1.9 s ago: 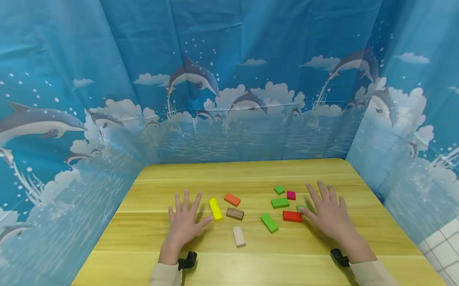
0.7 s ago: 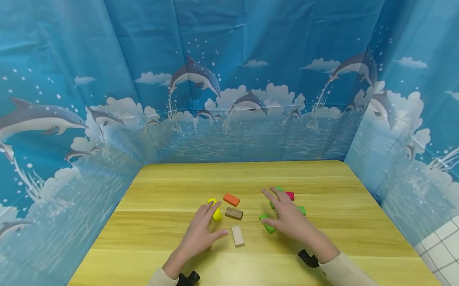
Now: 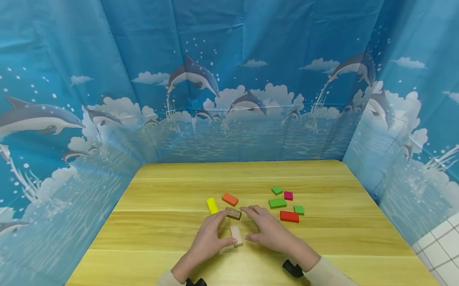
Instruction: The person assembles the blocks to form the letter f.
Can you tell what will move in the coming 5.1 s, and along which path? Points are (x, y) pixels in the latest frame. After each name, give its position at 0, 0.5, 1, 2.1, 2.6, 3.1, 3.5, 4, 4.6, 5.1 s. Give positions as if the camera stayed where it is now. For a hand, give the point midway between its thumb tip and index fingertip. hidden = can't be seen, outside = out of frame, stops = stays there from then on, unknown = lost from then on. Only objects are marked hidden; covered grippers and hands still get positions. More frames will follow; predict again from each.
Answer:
pale wooden block: (237, 236) (236, 235) (236, 235) (250, 241) stops
left hand: (240, 226) (242, 234) (242, 236) (256, 241) (257, 242) (248, 229) (232, 210) (223, 207) stops
right hand: (249, 222) (245, 231) (244, 235) (258, 242) stops

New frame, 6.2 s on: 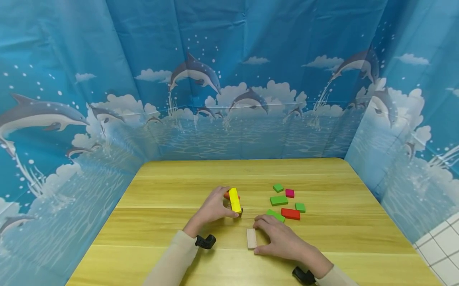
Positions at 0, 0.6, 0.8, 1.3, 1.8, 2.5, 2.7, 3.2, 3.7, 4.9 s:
yellow block: (235, 200) (248, 209) (249, 212) (249, 216) stops
dark brown wooden block: (240, 212) (240, 212) (240, 212) (240, 212) (240, 212) (240, 212) (240, 212) (233, 211) (232, 210) (230, 206)
left hand: (242, 201) (256, 209) (256, 211) (257, 215) (257, 214) (253, 208) (248, 207) (246, 209) (245, 211) (241, 203)
right hand: (260, 239) (261, 240) (261, 240) (261, 240) (261, 240) (260, 235) (259, 230) stops

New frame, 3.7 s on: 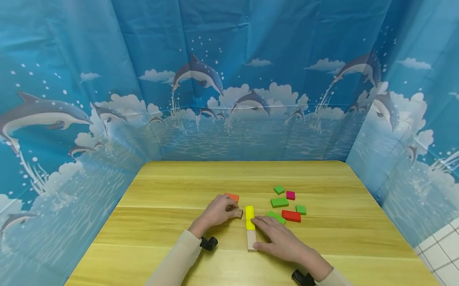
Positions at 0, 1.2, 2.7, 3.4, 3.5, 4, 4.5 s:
dark brown wooden block: (234, 211) (232, 207) (248, 198) stops
left hand: (246, 212) (242, 204) (256, 194) (257, 197) (256, 197) (256, 193) (245, 188)

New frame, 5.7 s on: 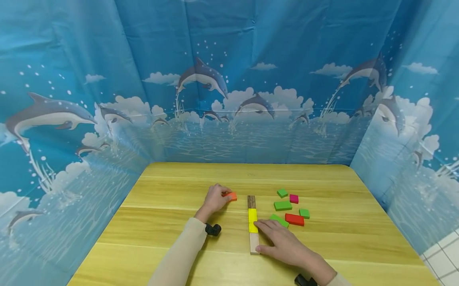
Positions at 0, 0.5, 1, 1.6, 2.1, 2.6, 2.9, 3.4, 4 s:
orange block: (232, 196) (230, 198) (231, 197) (238, 196) (241, 198) stops
left hand: (240, 195) (240, 196) (240, 195) (246, 195) (249, 196) (249, 196) (250, 196) (250, 195) (255, 203)

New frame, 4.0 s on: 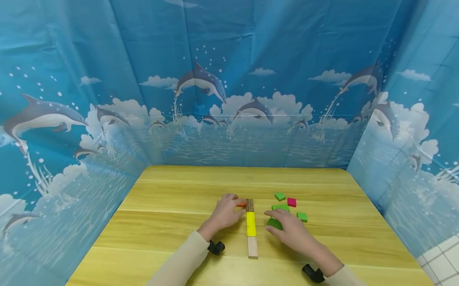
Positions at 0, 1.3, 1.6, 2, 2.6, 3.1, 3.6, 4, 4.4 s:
long green block: (275, 224) (273, 222) (273, 225) (272, 225) (270, 220) (267, 213) (262, 206) (261, 204) (260, 203)
right hand: (271, 221) (279, 223) (278, 226) (276, 225) (275, 219) (272, 211) (267, 204) (266, 202) (264, 200)

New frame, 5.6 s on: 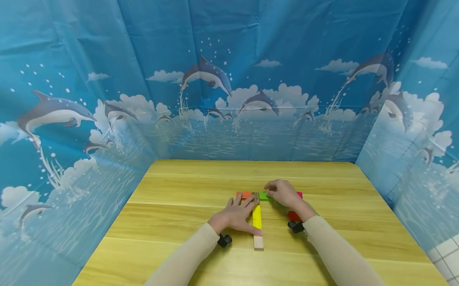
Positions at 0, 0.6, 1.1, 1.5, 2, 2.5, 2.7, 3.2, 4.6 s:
long green block: (286, 202) (286, 202) (285, 202) (284, 203) (284, 205) (285, 204) (282, 200) (275, 190) (258, 184)
right hand: (272, 190) (284, 192) (287, 200) (288, 202) (289, 205) (291, 202) (289, 198) (279, 186) (264, 179)

